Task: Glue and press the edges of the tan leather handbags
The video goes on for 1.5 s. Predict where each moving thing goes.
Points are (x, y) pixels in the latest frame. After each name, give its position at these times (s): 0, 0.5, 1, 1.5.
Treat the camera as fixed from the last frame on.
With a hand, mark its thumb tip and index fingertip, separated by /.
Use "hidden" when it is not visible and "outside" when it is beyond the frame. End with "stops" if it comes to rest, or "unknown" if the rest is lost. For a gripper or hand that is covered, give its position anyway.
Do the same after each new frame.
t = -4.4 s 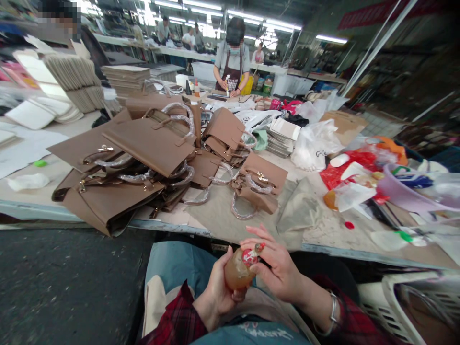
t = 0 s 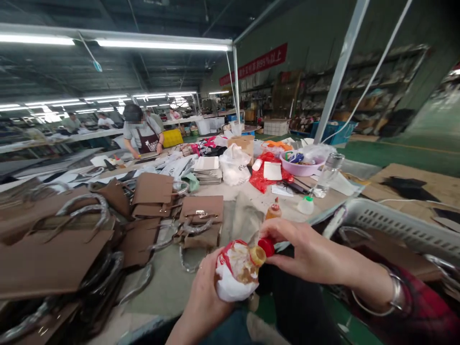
plastic glue bottle wrapped in white paper: hidden (231, 344) outside (236, 328)
red bottle cap: (267, 246) (264, 334) (253, 319) (248, 293)
right hand: (271, 260)/(262, 241) outside/(260, 330) outside/(249, 307) (256, 320)/(246, 293)

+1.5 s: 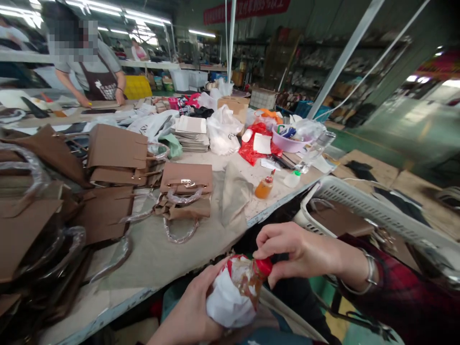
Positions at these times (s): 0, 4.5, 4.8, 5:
left hand: (233, 318)/(234, 262) (228, 251)/(232, 239) (148, 324)/(162, 304) (150, 308)/(159, 289)

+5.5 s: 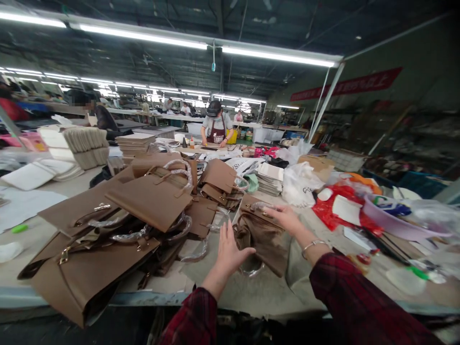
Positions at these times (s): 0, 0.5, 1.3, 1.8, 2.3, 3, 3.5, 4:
tan leather handbag with gold clasp: (262, 233) (246, 250) (242, 251) (243, 261) (245, 258) (242, 257) (239, 255) (239, 253)
left hand: (251, 249)/(228, 222) (236, 226)/(238, 228) unknown
right hand: (264, 208)/(264, 213) (250, 197)/(251, 192) (260, 276)/(256, 267) (266, 289)/(259, 277) (257, 278)/(249, 273) (249, 273)/(239, 279) (247, 294)/(245, 292) (262, 295)/(255, 278)

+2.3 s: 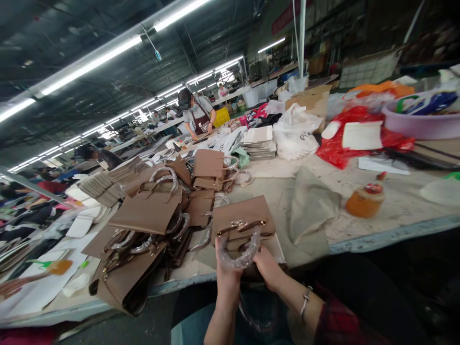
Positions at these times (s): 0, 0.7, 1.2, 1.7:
right hand: (244, 249)/(240, 246) (238, 247)/(234, 254) (240, 265)/(243, 263) (254, 262)/(245, 249)

